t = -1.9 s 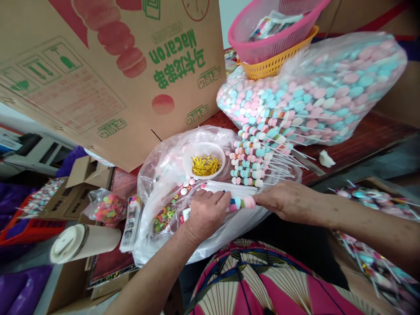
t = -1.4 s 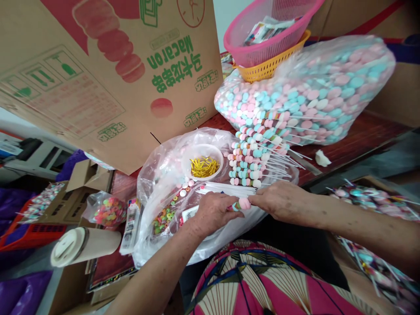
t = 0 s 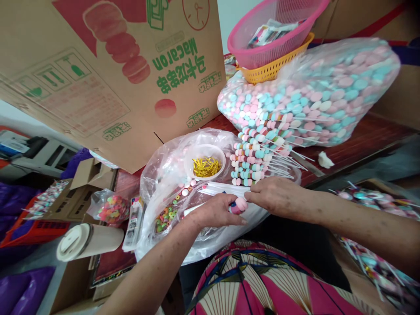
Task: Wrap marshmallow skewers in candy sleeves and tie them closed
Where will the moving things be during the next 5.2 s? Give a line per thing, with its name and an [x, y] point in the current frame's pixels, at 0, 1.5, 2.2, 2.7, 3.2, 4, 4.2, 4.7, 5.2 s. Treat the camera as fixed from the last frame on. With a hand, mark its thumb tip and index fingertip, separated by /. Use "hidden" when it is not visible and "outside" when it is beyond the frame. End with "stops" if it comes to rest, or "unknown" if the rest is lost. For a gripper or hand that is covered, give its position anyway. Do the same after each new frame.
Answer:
marshmallow skewer with pink end: [238, 207] [227, 224] [227, 215] [196, 216] [196, 204] [198, 209] [198, 213] [194, 215] [186, 220]
clear printed candy sleeve: [234, 208] [227, 226] [227, 215] [197, 217] [196, 206] [198, 211] [199, 215] [195, 217] [187, 222]
gold twist tie: hidden hidden hidden hidden hidden [211, 182] [205, 183] [198, 167] [201, 162]
left hand: [245, 224]/[239, 214] [231, 205]/[234, 214] [233, 225]/[229, 230] [195, 197]/[196, 201] [194, 189]/[195, 192] [196, 190]/[197, 191] [197, 192]/[198, 193] [192, 195]/[190, 197] [183, 200]/[186, 203]
right hand: [258, 197]/[253, 201] [225, 200]/[230, 205] [239, 221]/[236, 224] [207, 175]/[210, 174] [201, 178]/[194, 179] [213, 187]/[213, 191] [206, 191]/[201, 186] [202, 170]/[204, 172] [198, 163]/[202, 168]

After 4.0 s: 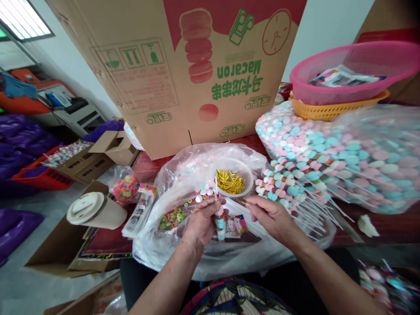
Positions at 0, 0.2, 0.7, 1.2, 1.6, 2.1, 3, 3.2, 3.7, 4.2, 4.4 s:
marshmallow skewer with pink end: [220, 224] [222, 229] [216, 229] [205, 231] [212, 230] [220, 236] [222, 240] [223, 239] [225, 251] [218, 250] [217, 250]
clear printed candy sleeve: [220, 226] [222, 231] [216, 231] [205, 233] [212, 232] [220, 238] [222, 242] [223, 241] [225, 253] [218, 252] [217, 252]
gold twist tie: [241, 200] [234, 199] [226, 178] [230, 174] [220, 208] [222, 209] [226, 211] [229, 211] [227, 227] [222, 218] [221, 222]
left hand: [225, 203]/[223, 204] [228, 206]/[225, 206] [220, 207]/[215, 207] [208, 209]/[208, 212] [217, 209]/[214, 208] [225, 218]/[227, 221] [229, 218]/[228, 222] [229, 218]/[229, 223] [229, 229]/[230, 231] [224, 214]/[224, 221] [224, 212]/[221, 221]
right hand: [243, 207]/[240, 211] [237, 209]/[227, 200] [230, 183]/[232, 186] [227, 174]/[227, 180] [222, 214]/[218, 216] [227, 215]/[213, 198] [225, 218]/[235, 189] [226, 219]/[236, 191] [227, 231]/[227, 240] [220, 221]/[228, 231] [223, 227]/[226, 235]

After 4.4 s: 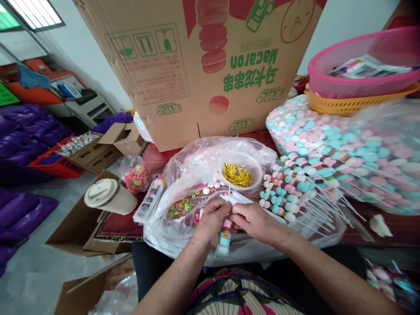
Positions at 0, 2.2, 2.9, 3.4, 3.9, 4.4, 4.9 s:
marshmallow skewer with pink end: [225, 237] [215, 185] hidden hidden hidden hidden hidden
clear printed candy sleeve: [225, 239] [215, 185] hidden hidden hidden hidden hidden
clear printed candy sleeve: hidden hidden hidden [238, 215] [247, 214] [251, 211] [253, 212]
blue and white marshmallow skewer: [278, 211] [278, 211] [278, 211] [278, 211] [278, 211] [274, 206] [299, 179]
left hand: [234, 201]/[229, 210] [224, 207]/[224, 212] unknown
right hand: [231, 216]/[234, 224] [217, 209]/[222, 210] unknown

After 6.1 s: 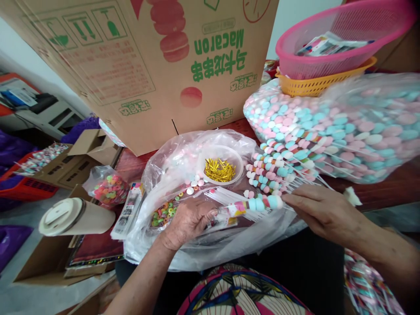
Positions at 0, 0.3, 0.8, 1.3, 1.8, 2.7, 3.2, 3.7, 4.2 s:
clear printed candy sleeve: [228, 213] [230, 214] [239, 222] [232, 219] [227, 216] [227, 220] stops
blue and white marshmallow skewer: [259, 204] [252, 211] [243, 219] [239, 210] [237, 215] [234, 216] [237, 215] [239, 223] [238, 220]
left hand: [214, 213]/[219, 213] [226, 220]/[229, 207] [250, 248]/[245, 216] unknown
right hand: [297, 206]/[282, 204] [286, 208]/[272, 206] [263, 213]/[259, 218] [266, 206]/[258, 209] [264, 213]/[262, 220] [266, 211]/[258, 215] [266, 205]/[256, 205] [271, 221]/[262, 223] [273, 214]/[265, 221]

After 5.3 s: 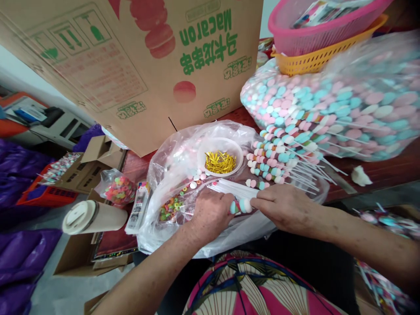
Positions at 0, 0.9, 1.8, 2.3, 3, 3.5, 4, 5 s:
clear printed candy sleeve: [233, 207] [228, 213] [224, 210] [228, 212] [229, 211] [224, 208] [221, 214] [225, 214]
blue and white marshmallow skewer: [240, 207] [238, 204] [238, 210] [241, 212] [236, 211] [232, 203] [232, 209] [233, 211]
left hand: [234, 210]/[230, 204] [244, 241]/[245, 211] [239, 225]/[234, 205] [233, 211]/[231, 213] [238, 232]/[241, 198] [220, 216]/[219, 201] [234, 241]/[225, 228] [232, 235]/[236, 204]
right hand: [263, 206]/[254, 210] [265, 188]/[255, 189] [268, 207]/[259, 209] [270, 212]/[260, 212] [250, 206]/[250, 210] [252, 197]/[255, 203] [256, 201]/[249, 202] [251, 204]/[249, 209]

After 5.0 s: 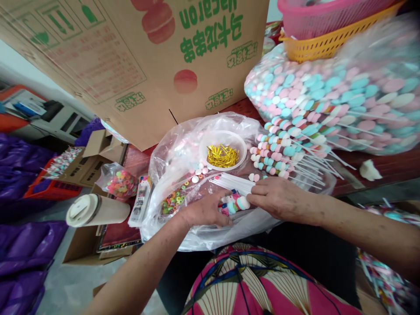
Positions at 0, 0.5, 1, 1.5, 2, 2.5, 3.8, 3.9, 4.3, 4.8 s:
clear printed candy sleeve: [228, 207] [222, 205] [221, 204] [225, 202] [230, 204] [232, 209] [222, 202] [221, 202] [222, 198] [222, 210]
blue and white marshmallow skewer: [236, 205] [233, 200] [233, 203] [234, 200] [237, 203] [235, 207] [229, 200] [228, 200] [227, 197] [227, 206]
left hand: [235, 229]/[238, 198] [228, 219]/[232, 202] [233, 216]/[232, 200] [236, 217]/[236, 194] [240, 228]/[237, 187] [244, 228]/[241, 213] [224, 212]/[216, 196] [225, 212]/[218, 194] [233, 214]/[228, 190] [226, 241]/[238, 223]
right hand: [254, 198]/[252, 203] [260, 190]/[254, 193] [260, 200]/[255, 202] [257, 194]/[252, 195] [254, 204]/[249, 207] [251, 204]/[247, 205] [262, 196]/[274, 205] [261, 196]/[273, 204] [256, 179]/[261, 185] [254, 177]/[250, 179]

